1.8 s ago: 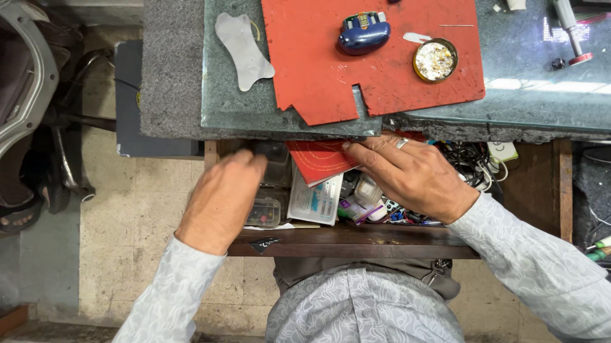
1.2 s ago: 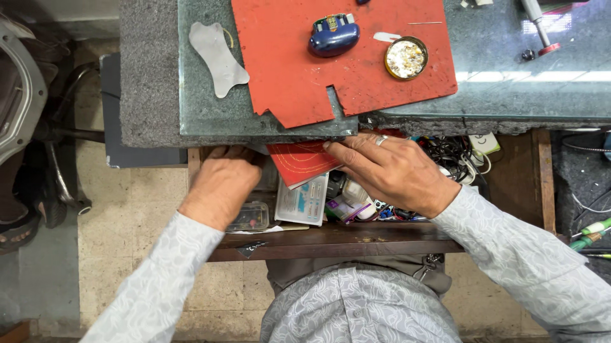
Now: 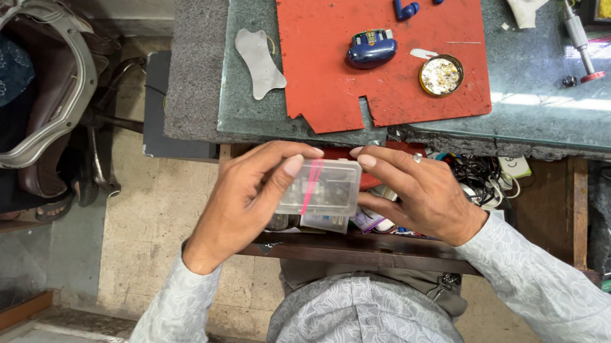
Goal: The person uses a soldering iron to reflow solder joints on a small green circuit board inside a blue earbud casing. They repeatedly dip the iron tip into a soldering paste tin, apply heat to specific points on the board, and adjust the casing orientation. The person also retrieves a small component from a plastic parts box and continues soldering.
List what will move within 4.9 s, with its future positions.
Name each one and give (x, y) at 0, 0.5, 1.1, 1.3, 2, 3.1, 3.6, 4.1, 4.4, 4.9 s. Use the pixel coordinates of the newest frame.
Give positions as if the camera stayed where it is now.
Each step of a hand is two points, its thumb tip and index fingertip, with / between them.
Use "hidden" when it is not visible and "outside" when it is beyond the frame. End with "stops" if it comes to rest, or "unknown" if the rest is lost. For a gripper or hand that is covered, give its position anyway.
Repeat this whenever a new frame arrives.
clear plastic parts box: (320, 187) (338, 177) (354, 166) (354, 165) (328, 195) (321, 183) (313, 146) (324, 144) (314, 148) (315, 146)
pink rubber band: (311, 185) (329, 174) (349, 160) (345, 158) (293, 166) hidden hidden hidden hidden hidden
left hand: (300, 162)/(316, 155) (327, 206)/(322, 137) (332, 186)/(303, 162) (324, 175)/(312, 166) (289, 176)/(296, 162) (326, 216)/(310, 145) (320, 181)/(298, 111) (335, 192)/(275, 91) (331, 191)/(284, 94) (331, 185)/(265, 86)
right hand: (358, 200)/(365, 152) (380, 190)/(362, 156) (381, 191)/(380, 161) (383, 184)/(377, 164) (374, 203)/(359, 178) (357, 225)/(345, 175) (350, 152)/(337, 116) (336, 128)/(334, 119) (306, 170)/(293, 152) (319, 172)/(307, 157)

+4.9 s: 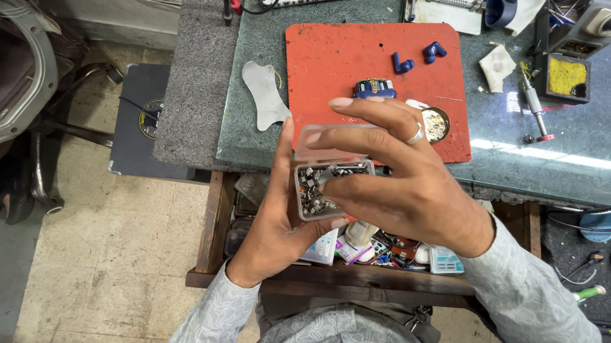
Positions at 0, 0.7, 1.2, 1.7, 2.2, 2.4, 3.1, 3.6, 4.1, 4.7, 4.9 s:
clear plastic parts box: (331, 181) (325, 103) (338, 23) (350, 13) stops
blue earbud case with green circuit board: (375, 91) (375, 91) (375, 91) (375, 91) (375, 91) (375, 91) (375, 91) (375, 91) (387, 114) (384, 120) (382, 121)
small coil of solder wire: hidden (457, 126) (452, 131) (460, 126) (455, 134) (451, 133) (451, 124) (411, 111) (374, 99) (395, 118) (392, 122)
left hand: (347, 220)/(287, 119) (316, 142)/(306, 110) (343, 47)/(330, 4) (466, 135)/(470, 101) (445, 139)/(451, 123) (446, 136)/(447, 126) (444, 131)/(445, 114) (419, 129)/(429, 112) (382, 102)/(377, 93) (407, 116)/(403, 108) (403, 119)/(400, 112)
right hand: (338, 208)/(332, 195) (469, 133)/(497, 103) (468, 133)/(473, 125) (464, 138)/(469, 129) (465, 139)/(476, 131) (461, 141)/(475, 134) (492, 119)/(500, 113) (469, 111)/(475, 102) (410, 111)/(420, 79) (404, 127)/(432, 97) (402, 137)/(433, 99)

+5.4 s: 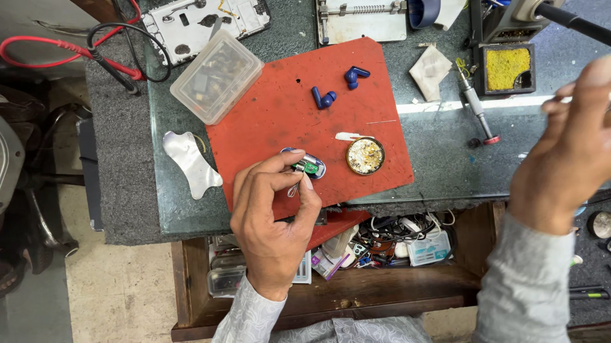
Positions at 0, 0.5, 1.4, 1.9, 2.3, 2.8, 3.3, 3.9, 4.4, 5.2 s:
black soldering iron: (578, 23) (562, 11) (484, 159) (472, 158) (441, 132) (383, 126) (385, 121) (380, 118) stops
left hand: (307, 181)/(296, 181) (310, 179)/(299, 178) (313, 172)/(302, 171) (312, 172)/(301, 169) (310, 171)/(299, 168) (310, 173)/(299, 172) (309, 173)/(298, 172) (308, 172)/(297, 169) stops
right hand: (581, 90)/(579, 83) (573, 26)/(547, 20) (413, 157)/(415, 156) (412, 156)/(414, 155) (407, 151)/(412, 141) (363, 146)/(366, 142) (357, 145)/(359, 140) stops

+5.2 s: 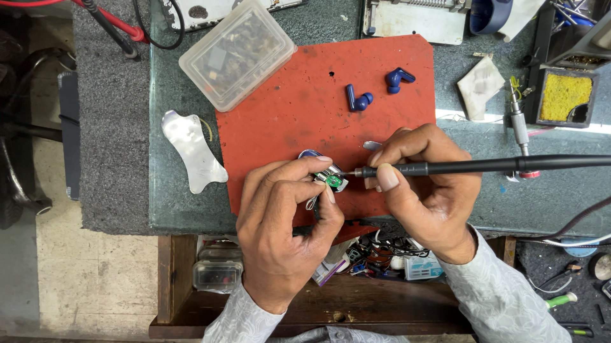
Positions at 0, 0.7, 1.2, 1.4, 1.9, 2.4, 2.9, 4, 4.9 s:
small coil of solder wire: (311, 203) (312, 203) (313, 204) (313, 203) (311, 206) (311, 206) (309, 207) hidden (290, 170)
left hand: (327, 190)/(317, 186) (328, 190)/(318, 186) (328, 190)/(319, 186) (328, 190)/(318, 186) (328, 191)/(316, 190) (328, 192)/(315, 191) (327, 192)/(315, 191) (320, 173)/(321, 152) (333, 171)/(332, 162)

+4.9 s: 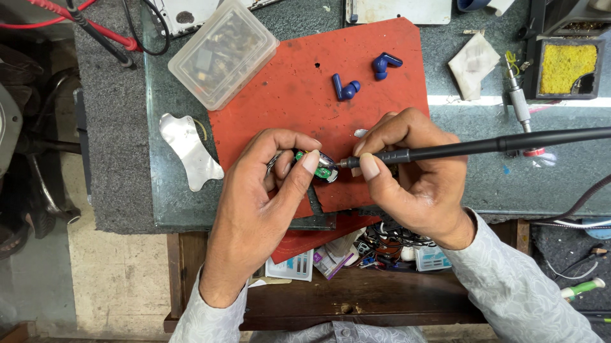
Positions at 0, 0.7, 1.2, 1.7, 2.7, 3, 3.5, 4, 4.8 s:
blue earbud case with green circuit board: (319, 166) (319, 165) (320, 166) (320, 166) (320, 174) (318, 178) (318, 177) (317, 176) (323, 182)
black soldering iron: (439, 152) (438, 150) (440, 155) (437, 163) (404, 202) (376, 211) (375, 208) (374, 206) (389, 206)
left hand: (313, 161)/(313, 152) (316, 162)/(315, 152) (316, 160)/(314, 151) (317, 162)/(315, 150) (316, 168)/(314, 158) (314, 170)/(314, 163) (313, 169)/(310, 164) (312, 169)/(311, 160) (334, 207)/(306, 166)
right hand: (367, 158)/(371, 153) (367, 157)/(372, 154) (368, 157)/(373, 154) (361, 160)/(373, 156) (343, 194)/(365, 162) (319, 190)/(343, 173) (323, 188)/(346, 180) (323, 187)/(346, 179) (350, 175)/(364, 169)

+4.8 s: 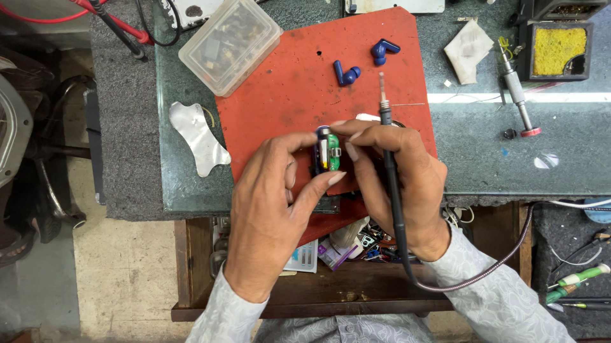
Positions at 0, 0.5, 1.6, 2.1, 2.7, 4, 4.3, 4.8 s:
black soldering iron: (391, 170) (391, 170) (441, 202) (437, 204) (429, 214) (413, 222) (406, 225) (401, 225)
left hand: (338, 175)/(311, 137) (342, 162)/(302, 145) (328, 148)/(309, 151) (328, 149)/(309, 151) (327, 148)/(308, 152) (329, 146)/(310, 148) (329, 148)/(310, 148) (328, 154)/(309, 148)
right hand: (353, 144)/(366, 134) (355, 169)/(362, 140) (395, 173)/(403, 168) (379, 172)/(392, 170) (373, 178)/(389, 172) (362, 184)/(382, 177) (358, 184)/(378, 181) (356, 184)/(378, 185)

